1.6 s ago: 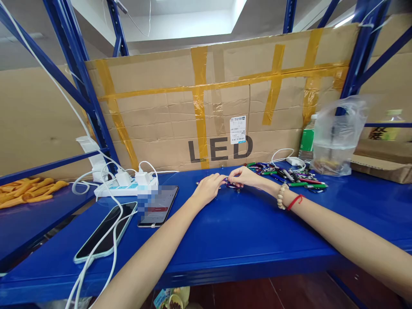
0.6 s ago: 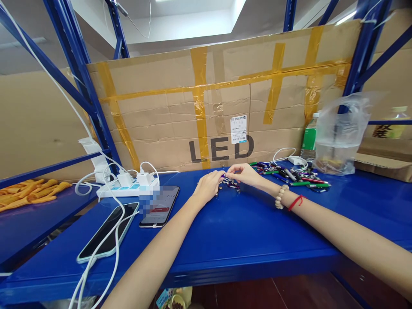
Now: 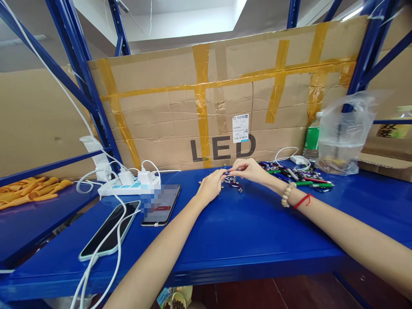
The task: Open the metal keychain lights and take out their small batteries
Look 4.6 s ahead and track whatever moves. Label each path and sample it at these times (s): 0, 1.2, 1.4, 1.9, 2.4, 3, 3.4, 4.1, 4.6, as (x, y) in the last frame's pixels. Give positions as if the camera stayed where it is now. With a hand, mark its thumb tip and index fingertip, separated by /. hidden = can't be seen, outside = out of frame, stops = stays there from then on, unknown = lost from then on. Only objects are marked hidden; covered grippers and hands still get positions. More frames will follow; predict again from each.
left hand: (225, 176)/(229, 172) (226, 182)/(228, 180) (226, 181)/(227, 181) (227, 180)/(230, 177) (225, 176)/(228, 175) (226, 180)/(229, 176) (226, 179)/(229, 176) (221, 176)/(224, 173) (225, 181)/(226, 180)
right hand: (230, 174)/(229, 173) (228, 181)/(233, 184) (228, 181)/(234, 184) (228, 178)/(235, 183) (228, 171)/(232, 178) (227, 176)/(233, 181) (228, 175)/(231, 181) (225, 175)/(224, 173) (227, 181)/(230, 181)

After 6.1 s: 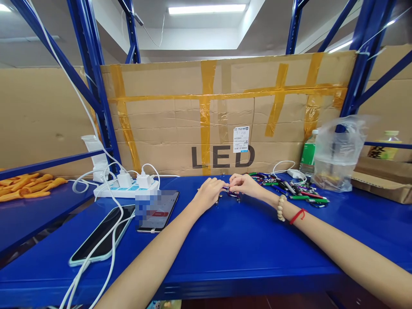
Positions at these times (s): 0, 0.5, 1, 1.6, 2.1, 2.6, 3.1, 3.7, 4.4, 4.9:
right hand: (229, 191)/(230, 191) (227, 190)/(233, 193) (226, 189)/(231, 194) (226, 183)/(229, 188) (226, 185)/(224, 181) (228, 186)/(227, 188) (227, 188)/(228, 188) (226, 185)/(227, 187) (226, 184)/(227, 186) (225, 181)/(226, 187)

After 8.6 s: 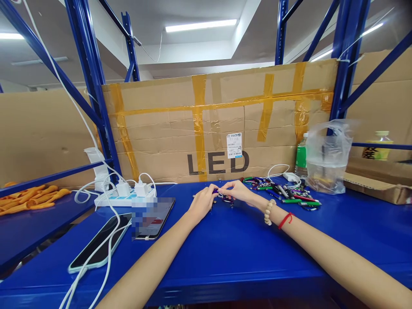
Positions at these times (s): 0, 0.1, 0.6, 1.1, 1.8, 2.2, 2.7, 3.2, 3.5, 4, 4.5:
purple metal keychain light: (216, 191) (216, 191) (216, 192) (202, 187) (201, 190) (203, 191) (205, 192) hidden hidden hidden hidden
left hand: (217, 193)/(219, 191) (217, 193)/(219, 190) (216, 193)/(218, 192) (205, 184)/(208, 185) (209, 192)/(207, 192) (191, 189)/(193, 191) (209, 191)/(207, 192) (193, 187)/(195, 186) (192, 189)/(188, 189) (196, 185)/(191, 195) unknown
right hand: (218, 190)/(220, 194) (218, 190)/(220, 194) (217, 191)/(218, 194) (218, 188)/(218, 190) (218, 193)/(216, 194) (216, 195)/(215, 197) (212, 210)/(210, 200) (234, 183)/(230, 183) (232, 188)/(225, 184) (234, 190)/(229, 190) (234, 192)/(235, 192)

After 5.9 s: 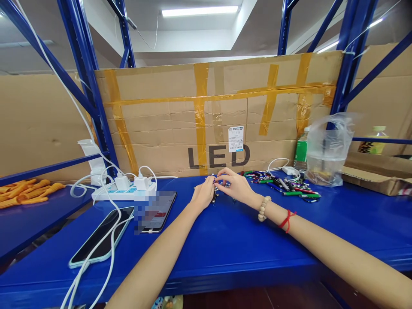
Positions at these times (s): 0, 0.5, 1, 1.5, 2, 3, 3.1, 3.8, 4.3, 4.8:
purple metal keychain light: (214, 180) (208, 179) (200, 174) (202, 174) (204, 176) (203, 176) (201, 175) (201, 174) (205, 175) (200, 175)
left hand: (214, 183)/(217, 183) (210, 179)/(210, 182) (201, 174)/(202, 178) (204, 174)/(204, 179) (206, 176)/(207, 180) (205, 174)/(207, 178) (204, 174)/(205, 178) (203, 173)/(205, 178) (208, 175)/(210, 177) (203, 174)/(203, 171)
right hand: (217, 184)/(216, 183) (232, 167)/(231, 166) (232, 172)/(236, 172) (227, 172)/(230, 173) (207, 169)/(207, 171) (227, 156)/(226, 161) (227, 167)/(229, 170) (219, 173)/(223, 172) (207, 169)/(205, 172) (212, 166)/(210, 167)

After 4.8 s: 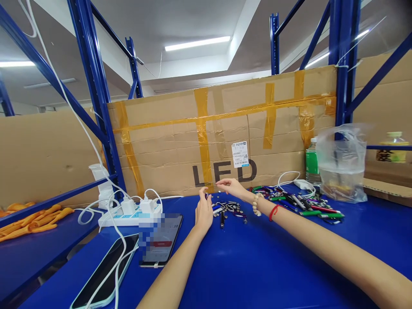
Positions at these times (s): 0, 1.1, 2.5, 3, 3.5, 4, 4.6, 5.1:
purple metal keychain light: (207, 196) (213, 198) (229, 203) (230, 204) stops
left hand: (209, 195)/(209, 191) (216, 198)/(215, 196) (229, 206)/(230, 207) (230, 206)/(235, 204) (229, 207)/(233, 208) (228, 209)/(231, 212) (229, 209)/(232, 210) (232, 209)/(234, 209)
right hand: (218, 185)/(217, 186) (227, 189)/(229, 190) (232, 202)/(229, 196) (232, 204)/(229, 198) (233, 206)/(233, 205) (233, 207)/(235, 208) (234, 207)/(236, 207) (233, 205)/(237, 211)

